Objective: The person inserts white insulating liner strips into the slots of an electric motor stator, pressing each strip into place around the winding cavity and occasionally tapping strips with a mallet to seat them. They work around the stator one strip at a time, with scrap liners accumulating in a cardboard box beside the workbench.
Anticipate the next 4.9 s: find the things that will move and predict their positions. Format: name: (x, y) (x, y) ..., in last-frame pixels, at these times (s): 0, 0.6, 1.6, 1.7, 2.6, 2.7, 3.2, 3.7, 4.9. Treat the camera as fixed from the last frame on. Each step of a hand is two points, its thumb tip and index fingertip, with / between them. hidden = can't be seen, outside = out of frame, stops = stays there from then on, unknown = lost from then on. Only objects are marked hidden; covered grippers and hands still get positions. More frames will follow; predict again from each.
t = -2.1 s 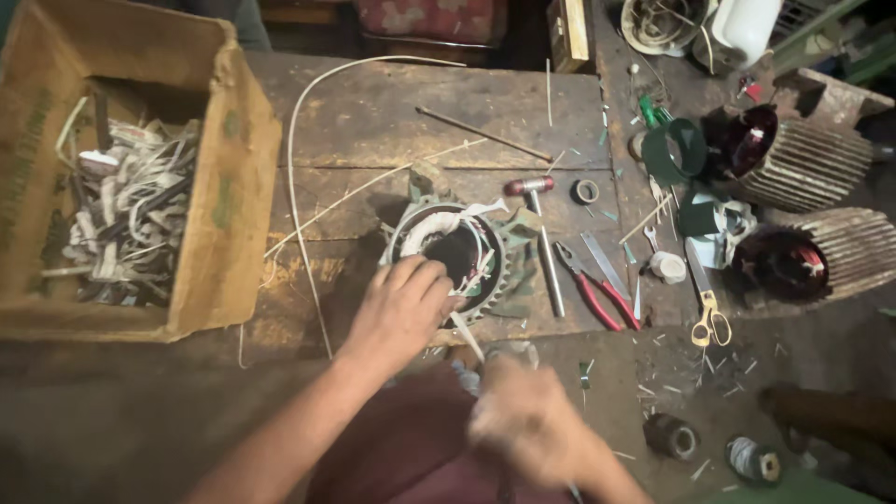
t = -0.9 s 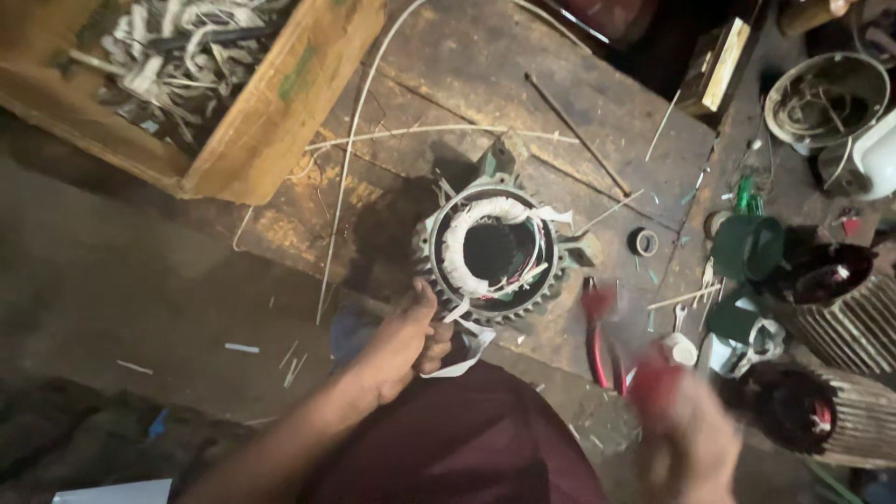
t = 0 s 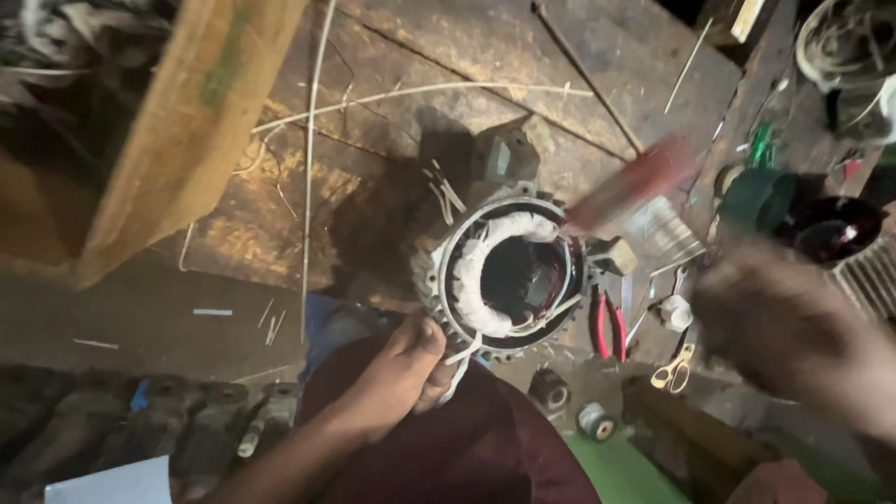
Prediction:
finned motor stator with white-wrapped windings: (510, 272) (502, 288) (495, 248) (495, 248) (519, 254) (537, 273) (528, 275) (528, 275) (530, 266)
long white insulating strip: (461, 364) (455, 367) (437, 303) (481, 348) (532, 303) (529, 334) (493, 413) (473, 399) (675, 391)
red-tipped mallet with steel handle: (658, 217) (644, 316) (614, 232) (616, 250) stops
left hand: (433, 322)/(451, 344) (427, 342)/(455, 339) (434, 319)/(422, 312) (496, 390)/(486, 373) (511, 319)/(529, 274) (500, 361)/(527, 319) (473, 436)/(501, 424) (447, 343)/(470, 337) (492, 321)/(506, 315)
right hand: (679, 277)/(667, 212) (660, 376)/(659, 316) (592, 308)/(599, 272) (556, 327)/(547, 302) (577, 301)/(540, 306) (566, 365)/(535, 354) (486, 417)/(516, 391) (483, 382)/(499, 374) (850, 482)/(861, 466)

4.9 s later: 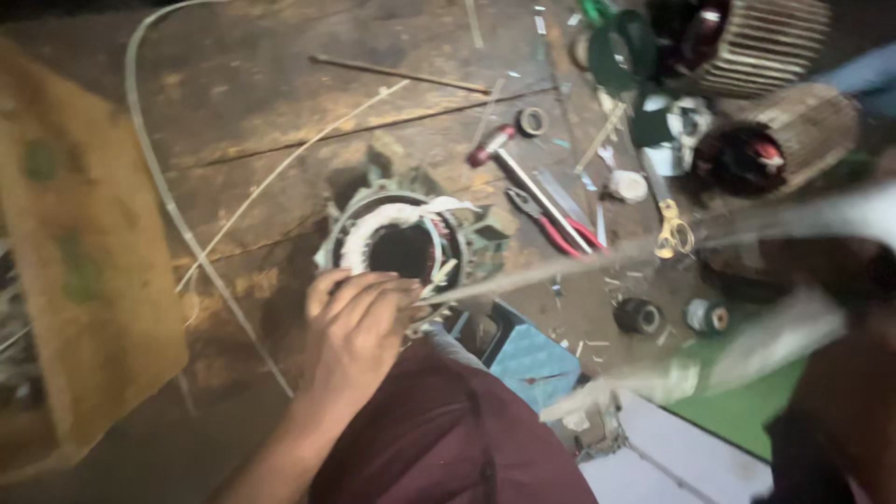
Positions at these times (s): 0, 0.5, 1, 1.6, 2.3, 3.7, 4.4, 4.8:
finned motor stator with white-wrapped windings: (398, 249) (395, 251) (392, 258) (375, 259) (395, 257) (400, 268) (401, 273) (393, 267)
long white insulating strip: (574, 266) (468, 343) (477, 288) (547, 283) (527, 275) (498, 306) (488, 314) (503, 326)
left hand: (408, 306)/(411, 295) (392, 308)/(407, 299) (391, 325)/(403, 309) (373, 313)/(387, 296) (394, 330)/(409, 311) (436, 340)/(429, 312) (429, 361)/(434, 328) (425, 346)/(430, 309)
right hand: (767, 243)/(773, 222) (519, 319)/(525, 305) (504, 226)/(507, 212) (478, 316)/(460, 270) (606, 283)/(607, 260) (510, 274)/(477, 245) (500, 298)/(460, 264) (451, 267)/(409, 242)

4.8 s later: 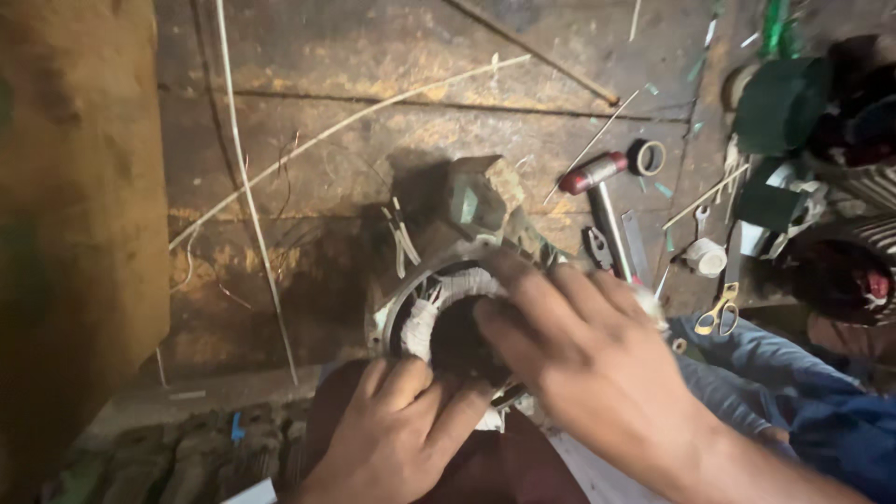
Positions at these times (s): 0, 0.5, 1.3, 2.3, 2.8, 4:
finned motor stator with white-wrapped windings: (459, 325) (468, 327) (457, 301) (472, 301) (480, 327) (451, 289)
long white insulating strip: (581, 465) (580, 461) (492, 390) (528, 348) (574, 426) (503, 402)
left hand: (465, 423)/(483, 380) (461, 416)/(482, 382) (458, 372)/(471, 355) (508, 354)/(505, 302) (490, 375)/(495, 343) (394, 378)/(437, 389)
right hand: (536, 360)/(495, 313) (581, 380)/(536, 332) (517, 354)/(479, 305) (654, 428)/(660, 405) (651, 498)/(611, 487) (605, 237)/(612, 212)

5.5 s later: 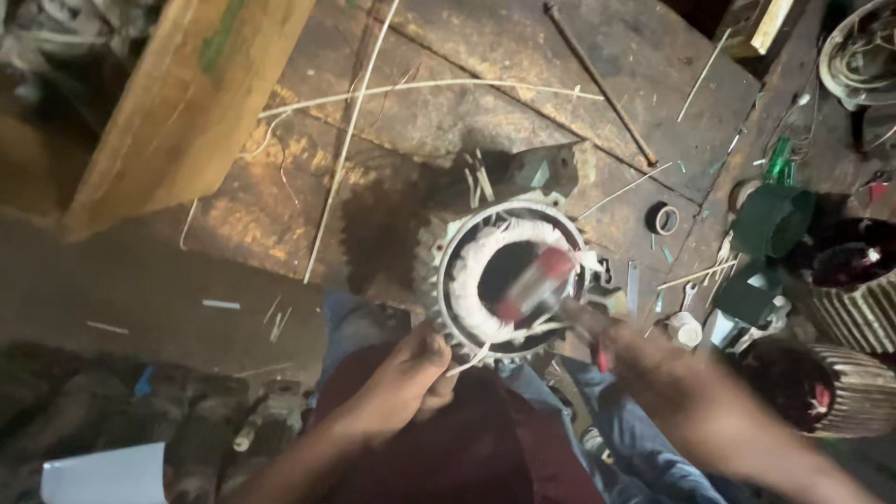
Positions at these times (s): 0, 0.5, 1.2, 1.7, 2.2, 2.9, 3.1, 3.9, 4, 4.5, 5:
finned motor stator with white-wrapped windings: (510, 274) (504, 296) (453, 252) (473, 244) (511, 241) (525, 261) (529, 263) (541, 278) stops
long white insulating strip: (473, 361) (462, 377) (422, 328) (411, 305) (428, 267) (498, 345) (487, 343) (487, 423) (493, 418) (471, 389) (477, 380)
red-tipped mallet with steel handle: (563, 305) (706, 257) (656, 271) (711, 326) stops
left hand: (439, 339)/(459, 348) (437, 353)/(454, 357) (405, 309)/(403, 356) (404, 279)/(387, 224) (452, 239)/(454, 184) (471, 437)/(457, 419) (482, 324)/(544, 297) (465, 426)/(504, 417) (467, 434)/(505, 429) (464, 340)/(492, 336) (454, 339)/(484, 339)
right hand: (607, 371)/(581, 321) (670, 349)/(668, 295) (631, 302)/(649, 267) (573, 275)/(569, 265) (766, 433)/(858, 364) (485, 357)/(452, 352) (494, 376)/(460, 375) (495, 426)/(517, 398) (486, 408)/(504, 374) (474, 397)/(495, 377) (475, 390)/(496, 365)

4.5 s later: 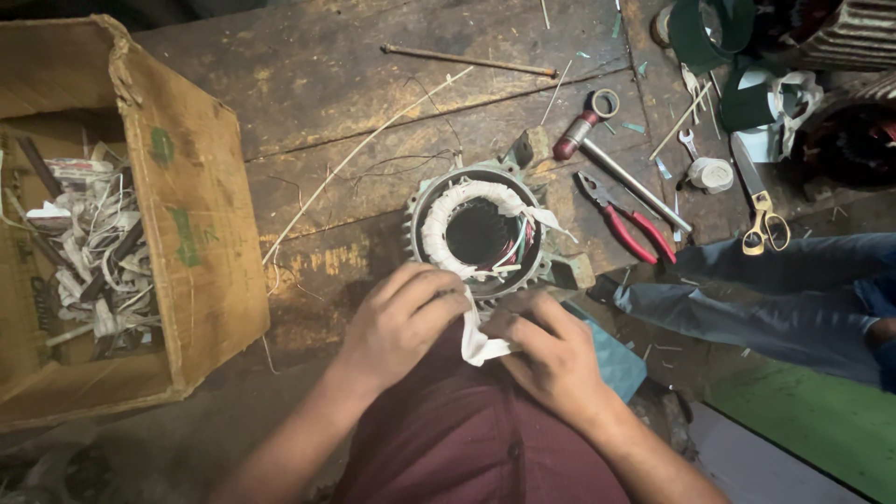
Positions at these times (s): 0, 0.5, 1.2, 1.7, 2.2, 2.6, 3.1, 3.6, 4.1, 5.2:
long white insulating strip: (480, 344) (483, 335) (492, 333) (529, 283) (534, 317) (537, 335) (602, 354) (581, 329) (534, 294) (532, 217)
left hand: (450, 313)/(463, 297) (447, 317)/(461, 303) (469, 345)/(470, 316) (470, 298)/(474, 282) (477, 284)/(487, 268) (475, 284)/(482, 275) (474, 278)/(493, 262) (477, 263)/(488, 256) (475, 273)/(488, 255) (485, 256)/(487, 237)
right hand: (498, 349)/(491, 325) (498, 344)/(487, 315) (484, 340)/(482, 316) (520, 292)/(528, 274) (539, 339)/(536, 307) (583, 386)/(586, 378) (720, 409)/(741, 384) (643, 301)/(669, 265) (571, 218)/(565, 190) (499, 335)/(494, 310)

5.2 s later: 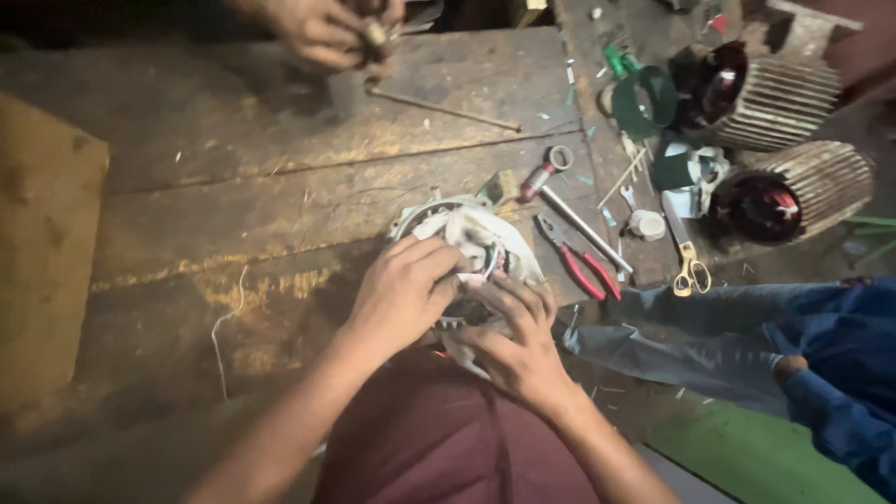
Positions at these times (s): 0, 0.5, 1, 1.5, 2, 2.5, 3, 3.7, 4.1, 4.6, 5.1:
finned motor stator with white-wrapped windings: (451, 252) (452, 258) (450, 257) (451, 262) (451, 261) (453, 258) (449, 258) (453, 257) (441, 254) (417, 246) (395, 249)
long white insulating strip: (501, 249) (506, 349) (442, 340) (486, 305) (520, 345) (517, 294) (526, 279) (522, 355) (473, 356) (464, 327) hidden
left hand: (458, 283)/(460, 265) (483, 281)/(464, 280) (471, 271)/(462, 258) (486, 260)/(478, 244) (483, 283)/(501, 228) (488, 295)/(511, 275) (497, 281)/(499, 262) (468, 297)/(476, 275) (463, 290)/(446, 291) (448, 277)/(437, 276) (423, 271)/(422, 267)
right hand: (468, 358)/(464, 333) (620, 414)/(607, 398) (490, 258)/(499, 231) (489, 332)/(514, 324) (567, 398)/(556, 402) (499, 298)/(525, 293) (514, 277)/(530, 272) (537, 407)/(537, 400) (504, 379)/(491, 374) (494, 393)/(481, 377) (552, 392)/(523, 371)

